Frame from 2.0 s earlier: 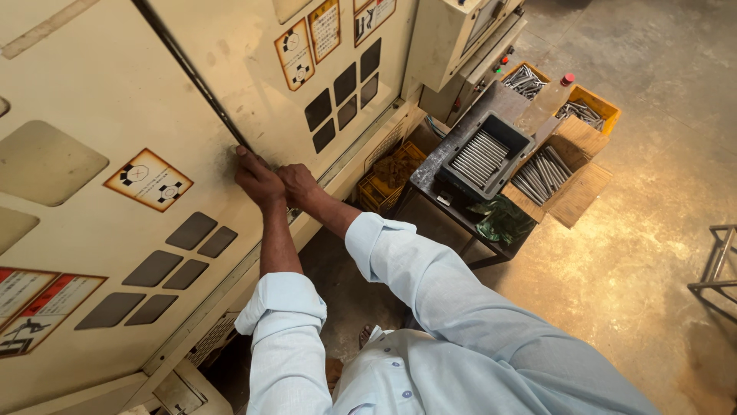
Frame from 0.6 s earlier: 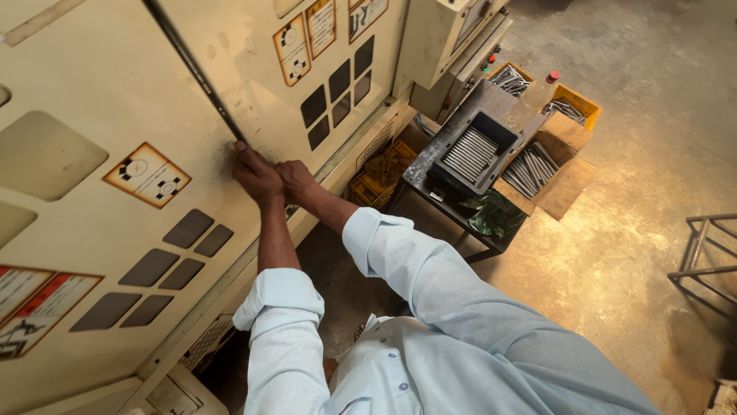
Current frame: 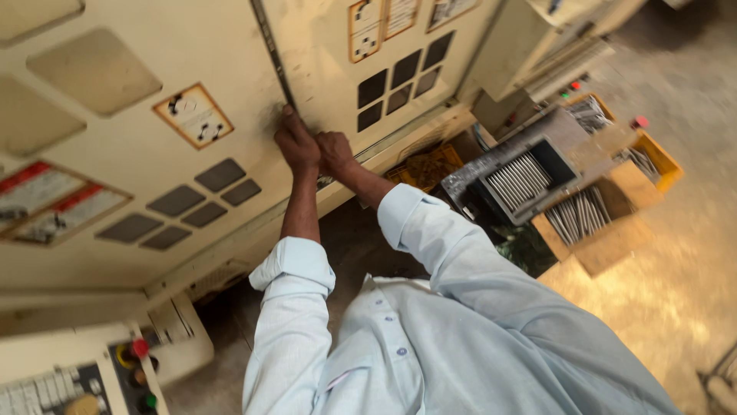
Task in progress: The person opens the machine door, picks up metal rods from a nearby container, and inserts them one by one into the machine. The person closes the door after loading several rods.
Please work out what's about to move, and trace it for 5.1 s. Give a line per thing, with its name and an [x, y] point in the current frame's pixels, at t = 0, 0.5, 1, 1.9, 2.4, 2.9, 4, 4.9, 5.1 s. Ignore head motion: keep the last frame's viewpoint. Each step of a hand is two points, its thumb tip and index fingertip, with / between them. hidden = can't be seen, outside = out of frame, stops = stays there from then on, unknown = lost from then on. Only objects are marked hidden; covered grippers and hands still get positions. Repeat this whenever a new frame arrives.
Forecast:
left hand: [285, 95]/[302, 122] [277, 98]/[287, 99] [266, 94]/[263, 91] [265, 92]/[282, 105] [271, 96]/[274, 99] [270, 96]/[268, 97] [267, 96]/[279, 106] [266, 94]/[278, 105] [266, 89]/[263, 91]
right hand: [299, 160]/[308, 146] [300, 149]/[297, 134] [303, 152]/[297, 138] [302, 147]/[297, 135] [299, 148]/[304, 140] [294, 148]/[299, 142] [302, 147]/[298, 135] [297, 147]/[297, 134] [294, 145]/[295, 131]

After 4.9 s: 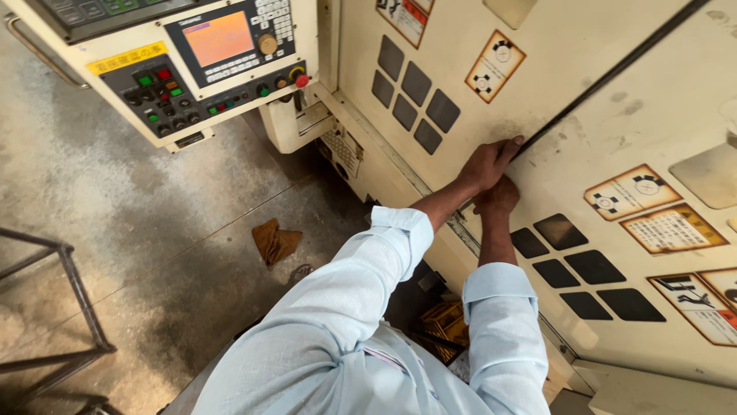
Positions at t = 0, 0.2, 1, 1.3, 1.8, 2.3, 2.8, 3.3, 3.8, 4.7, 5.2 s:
left hand: [521, 139]/[513, 158] [526, 137]/[522, 143] [456, 177]/[458, 165] [387, 203]/[400, 205] [346, 226]/[357, 221] [359, 236]/[378, 207] [364, 231]/[395, 211] [331, 184]/[381, 199] [376, 205]/[371, 203] [386, 223]/[379, 226] [375, 219]/[373, 221]
right hand: [475, 190]/[487, 188] [476, 188]/[490, 186] [491, 168]/[494, 154] [491, 168]/[494, 149] [452, 186]/[454, 187] [395, 241]/[400, 211] [416, 237]/[404, 204] [554, 302]/[510, 255] [454, 286]/[441, 274] [446, 282]/[441, 274] [433, 298]/[430, 290]

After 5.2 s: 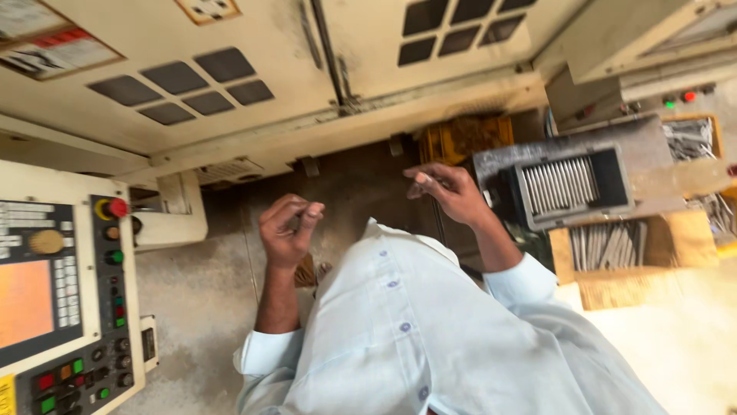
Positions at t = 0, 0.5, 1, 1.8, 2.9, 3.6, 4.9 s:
left hand: [317, 205]/[317, 207] [345, 216]/[340, 221] [347, 211]/[341, 218] [365, 194]/[359, 206] [348, 227]/[380, 197] [435, 240]/[377, 202] [422, 223]/[388, 193]
right hand: [419, 179]/[409, 175] [402, 194]/[393, 188] [404, 189]/[396, 185] [420, 178]/[411, 177] [476, 148]/[417, 150] [502, 189]/[520, 108] [460, 170]/[456, 123]

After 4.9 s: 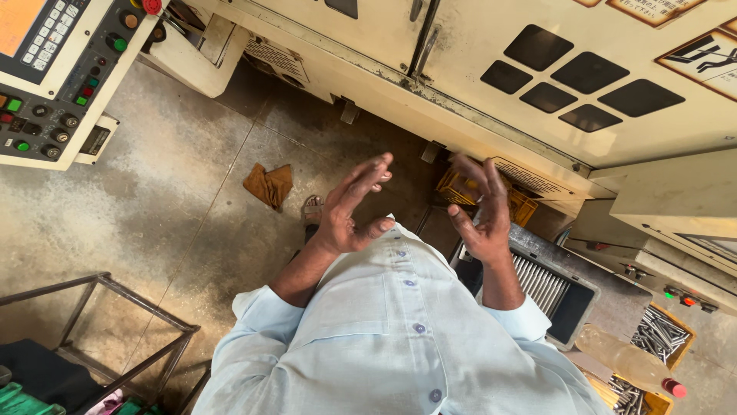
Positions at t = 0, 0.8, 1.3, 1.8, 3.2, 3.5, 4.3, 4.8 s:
left hand: [383, 222]/[377, 175] [392, 210]/[388, 205] [390, 209]/[387, 207] [408, 210]/[405, 209] [436, 299]/[449, 298] [482, 328]/[499, 326] [519, 359]/[522, 352] [519, 324]/[516, 316]
right hand: [453, 207]/[482, 165] [429, 214]/[424, 196] [441, 210]/[437, 193] [483, 228]/[482, 216] [477, 358]/[483, 357] [497, 354]/[499, 355] [516, 357]/[536, 373] [529, 360]/[530, 368]

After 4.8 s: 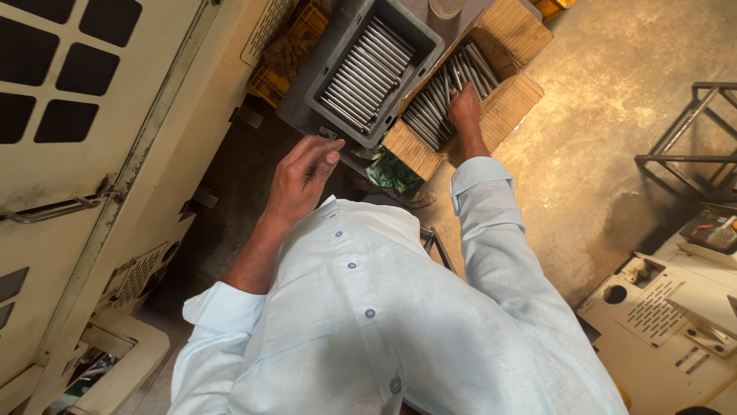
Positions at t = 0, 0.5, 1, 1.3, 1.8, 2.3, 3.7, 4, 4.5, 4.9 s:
pair of dark metal rods: [457, 78] [455, 85] [437, 103] [439, 114] [261, 209] [244, 226] [229, 177] [223, 181] [178, 203] [185, 210]
left hand: [338, 156]/[342, 143] [315, 169]/[322, 155] [299, 185]/[307, 170] [270, 203]/[276, 188] [241, 229]/[235, 211] [232, 230]/[227, 222] [177, 178]/[174, 164] [208, 178]/[206, 170] [144, 212]/[149, 201] [153, 219]/[155, 205]
right hand: [451, 77]/[462, 75] [446, 84]/[441, 92] [430, 107]/[439, 101] [435, 116]/[432, 119] [278, 207]/[269, 195] [258, 231]/[248, 220] [260, 183]/[251, 168] [256, 187]/[248, 170] [240, 172]/[227, 165] [239, 182]/[231, 178]

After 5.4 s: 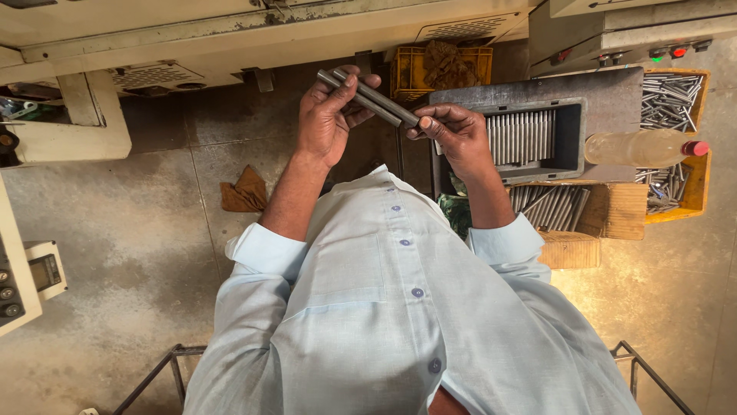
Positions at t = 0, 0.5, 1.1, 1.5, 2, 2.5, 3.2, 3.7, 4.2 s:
pair of dark metal rods: [368, 98] [368, 100] [367, 103] [334, 97] [285, 104] [259, 101] [255, 110] [257, 113] [271, 109]
left hand: [350, 81]/[355, 73] [348, 80]/[354, 75] [349, 83]/[357, 78] [313, 79]/[320, 72] [264, 82]/[277, 79] [235, 79]/[248, 76] [231, 89]/[244, 83] [234, 90]/[249, 88] [247, 87]/[258, 84]
right hand: [424, 121]/[419, 114] [420, 126]/[420, 125] [415, 130]/[417, 128] [393, 127]/[400, 125] [327, 122]/[332, 126] [306, 126]/[310, 126] [296, 133]/[304, 136] [312, 113]/[316, 108] [321, 142]/[321, 119]

